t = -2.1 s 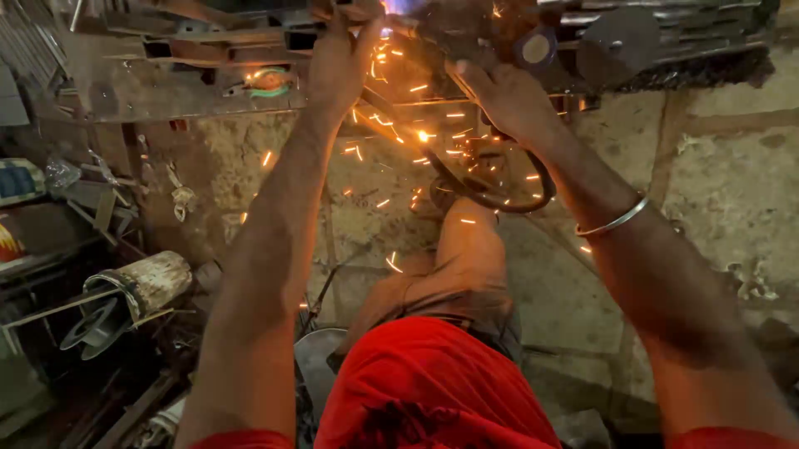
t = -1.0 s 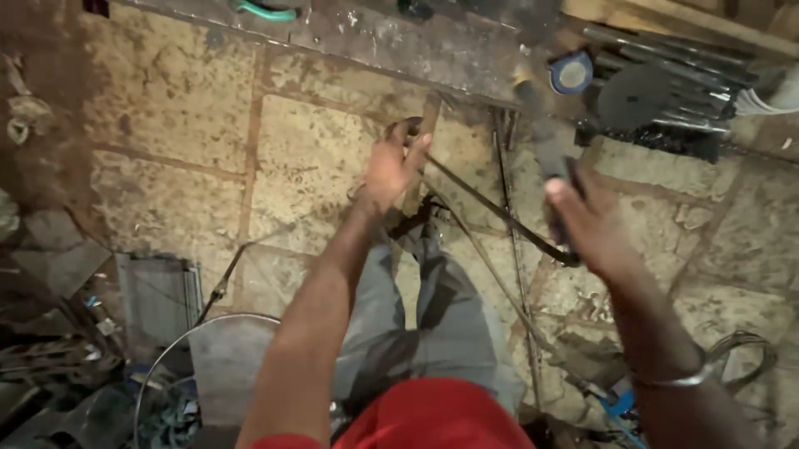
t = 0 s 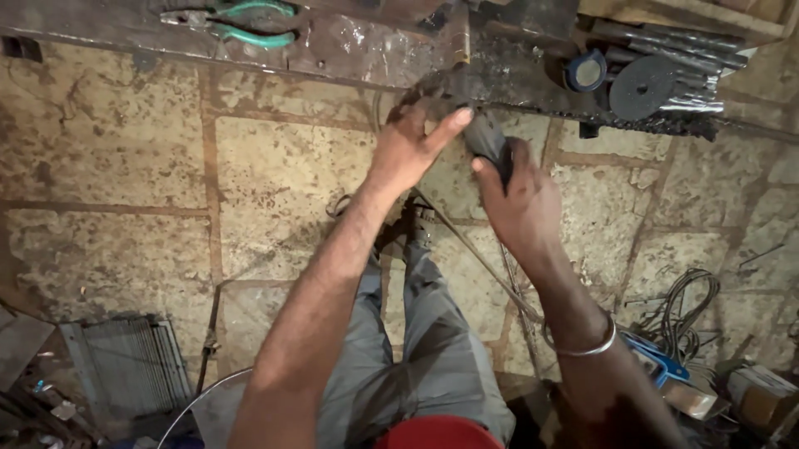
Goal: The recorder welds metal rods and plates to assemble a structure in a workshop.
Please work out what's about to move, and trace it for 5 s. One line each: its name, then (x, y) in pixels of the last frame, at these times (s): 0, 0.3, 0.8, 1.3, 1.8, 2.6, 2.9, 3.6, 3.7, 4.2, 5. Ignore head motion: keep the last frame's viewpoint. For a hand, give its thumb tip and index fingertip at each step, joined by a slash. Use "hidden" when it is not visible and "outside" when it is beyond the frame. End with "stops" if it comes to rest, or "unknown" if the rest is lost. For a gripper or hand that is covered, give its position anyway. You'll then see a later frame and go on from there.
black MIG welding torch: (481, 128) (480, 120) (473, 114) (470, 116) (468, 118) (465, 116) (466, 116) (464, 112) (465, 113) (471, 117) (475, 116)
left hand: (461, 118)/(431, 101) (457, 107)/(431, 90) (449, 96)/(430, 87) (451, 98)/(436, 88) (449, 102)/(427, 91) (449, 101)/(423, 96) (449, 97)/(427, 85) (447, 90)/(438, 87) (448, 93)/(431, 83) (453, 99)/(428, 83) (459, 99)/(431, 84)
right hand: (477, 162)/(503, 144) (478, 152)/(506, 138) (472, 144)/(502, 134) (465, 145)/(494, 141) (465, 150)/(493, 141) (462, 148)/(492, 142) (462, 148)/(492, 136) (461, 141)/(488, 135) (462, 143)/(490, 136) (467, 146)/(495, 137) (471, 146)/(499, 137)

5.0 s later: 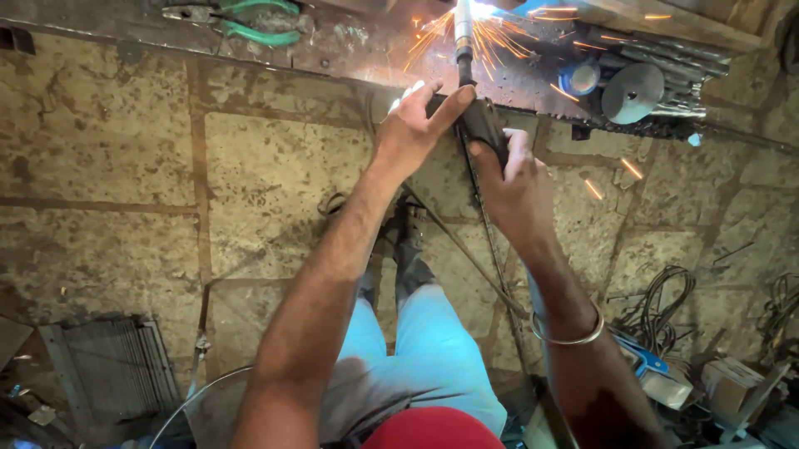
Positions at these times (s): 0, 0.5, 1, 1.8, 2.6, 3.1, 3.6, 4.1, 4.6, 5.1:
black MIG welding torch: (478, 115) (480, 116) (480, 117) (481, 118) (485, 118) (486, 120) (494, 147) (491, 122) (487, 112) (488, 112)
small dark welding glass: (436, 102) (436, 102) (436, 103) (437, 103) (441, 102) (441, 103) (453, 118) (446, 105) stops
left hand: (465, 99)/(433, 83) (465, 101)/(433, 85) (466, 101)/(431, 84) (467, 102)/(431, 82) (471, 104)/(435, 85) (474, 108)/(440, 88) (484, 140)/(449, 104) (478, 112)/(444, 80) (469, 99)/(439, 85) (472, 95)/(439, 79)
right hand: (475, 144)/(500, 136) (477, 146)/(500, 138) (477, 147)/(501, 138) (478, 148)/(501, 140) (482, 147)/(505, 141) (483, 150)/(506, 140) (495, 178)/(509, 168) (497, 159)/(515, 153) (494, 144)/(510, 147) (493, 141)/(503, 143)

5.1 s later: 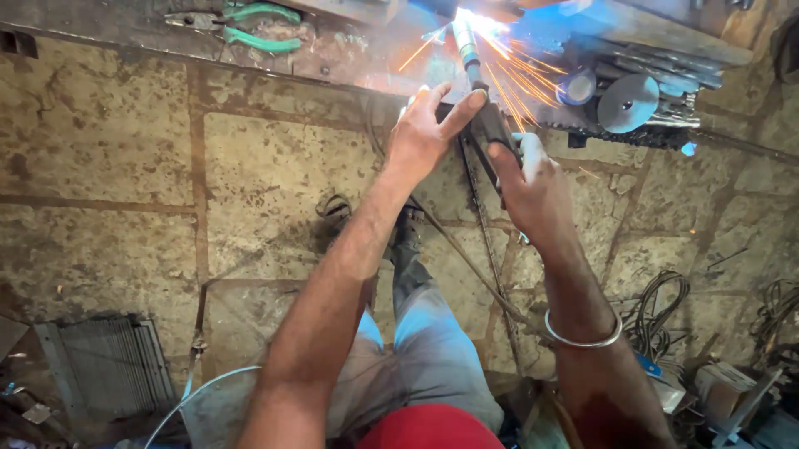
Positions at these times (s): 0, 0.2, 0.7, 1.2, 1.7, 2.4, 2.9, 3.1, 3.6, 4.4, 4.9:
black MIG welding torch: (489, 117) (489, 119) (491, 119) (536, 121) (439, 198) (515, 191) (730, 215) outside (646, 60) (224, 318) (37, 287)
small dark welding glass: (444, 110) (444, 110) (446, 110) (444, 117) (365, 190) (317, 194) (446, 187) (464, 187) (502, 220) (590, 87) (446, 136)
left hand: (474, 101)/(442, 84) (475, 106)/(440, 86) (479, 110)/(441, 86) (472, 126)/(439, 97) (390, 197)/(371, 181) (346, 200)/(327, 175) (479, 199)/(446, 167) (507, 203)/(464, 165) (547, 241)/(498, 178) (288, 274)/(243, 228) (100, 277)/(102, 257)
right hand: (494, 146)/(504, 148) (495, 148)/(506, 148) (496, 149)/(508, 148) (545, 143)/(538, 140) (455, 222)/(472, 189) (509, 223)/(529, 193) (784, 253)/(661, 236) outside/(731, 238) (642, 124)/(592, 148) (587, 108)/(584, 93) (432, 152)/(439, 123)

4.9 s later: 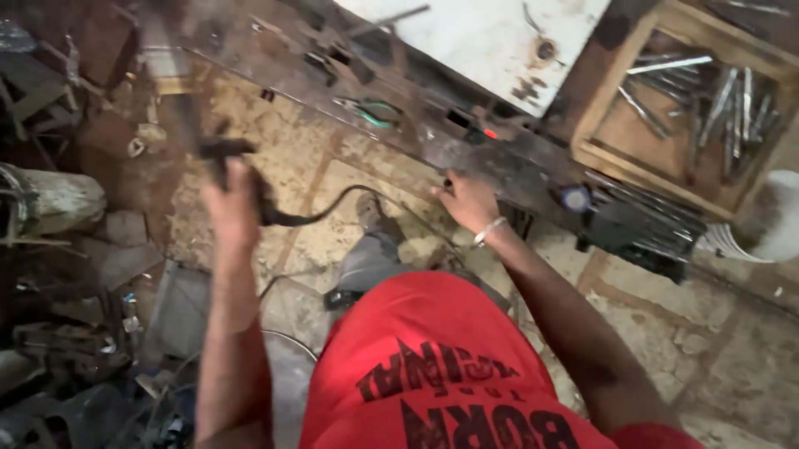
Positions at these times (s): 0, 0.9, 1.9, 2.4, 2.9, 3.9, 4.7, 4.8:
black MIG welding torch: (215, 152) (264, 87) (254, 131) (183, 91) (199, 96) (182, 94) (215, 89) (215, 86)
green-handled pliers: (368, 111) hidden (202, 184) (232, 91) (160, 57) (7, 91) (265, 92) (276, 91)
left hand: (236, 158)/(239, 155) (235, 84)/(276, 103) (213, 118)/(275, 144) (168, 85)/(191, 119) (172, 73)/(209, 100) (159, 87)/(199, 130) (195, 74)/(218, 107) (201, 80)/(228, 106)
right hand: (433, 189)/(446, 175) (387, 135)/(386, 111) (241, 212)/(229, 196) (240, 114)/(273, 122) (172, 87)/(178, 74) (32, 121)/(34, 142) (273, 108)/(271, 86) (274, 115)/(277, 111)

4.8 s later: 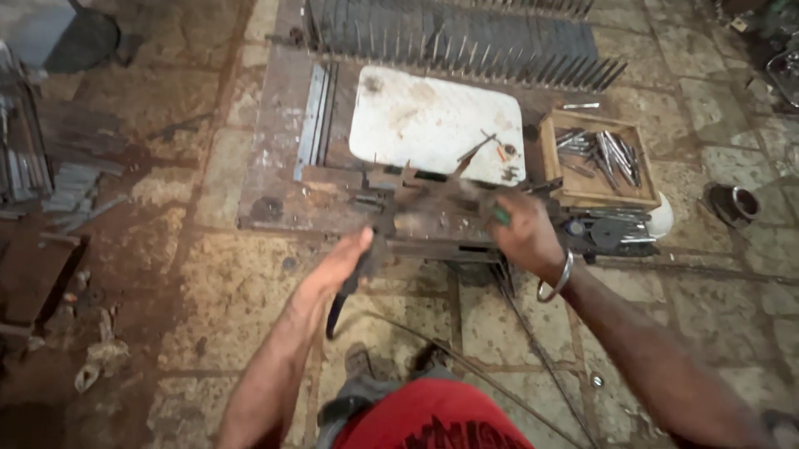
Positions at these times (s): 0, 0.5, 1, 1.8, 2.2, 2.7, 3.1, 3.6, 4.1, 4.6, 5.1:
black MIG welding torch: (375, 237) (374, 246) (382, 247) (375, 236) (366, 248) (363, 251) (361, 246) (356, 246) (351, 251) (353, 234) (380, 237)
green-handled pliers: (487, 210) (506, 233) (509, 243) (502, 241) (489, 247) (480, 259) (488, 256) (470, 248) (463, 252) (481, 244) (507, 232)
left hand: (369, 235)/(381, 251) (362, 239)/(378, 255) (373, 242)/(384, 259) (367, 233)/(380, 254) (351, 237)/(367, 256) (349, 243)/(367, 261) (346, 245)/(367, 262) (348, 246)/(356, 262) (342, 248)/(344, 266) (336, 225)/(360, 245) (361, 231)/(385, 253)
right hand: (494, 225)/(489, 223) (540, 233)/(545, 235) (548, 238)/(562, 216) (519, 258)/(501, 251) (513, 247)/(510, 249) (510, 256)/(521, 260) (522, 260)/(526, 257) (511, 262)/(498, 244) (479, 266)/(470, 250) (480, 267)/(468, 247) (534, 235)/(553, 246)

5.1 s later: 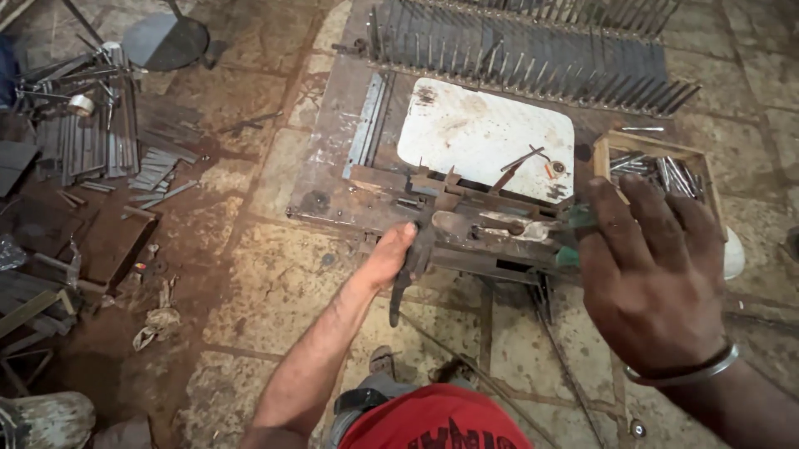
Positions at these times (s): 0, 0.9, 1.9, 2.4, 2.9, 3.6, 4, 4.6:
black MIG welding torch: (423, 233) (429, 216) (419, 242) (422, 238) (420, 213) (421, 218) (417, 235) (422, 228)
green-handled pliers: (556, 232) (537, 177) (572, 255) (569, 243) (533, 178) (538, 202) (597, 246) (589, 229)
left hand: (406, 225)/(426, 250) (419, 212)/(421, 241) (408, 229)/(423, 252) (410, 232)/(423, 255) (409, 214)/(420, 239) (408, 211)/(423, 239) (405, 225)/(420, 247) (410, 224)/(418, 256)
right hand: (584, 236)/(604, 250) (558, 189)/(568, 187) (612, 265)/(624, 262) (607, 251)/(625, 261) (567, 184)/(584, 187) (541, 220)/(529, 212) (644, 275)/(648, 241) (638, 232)/(618, 197)

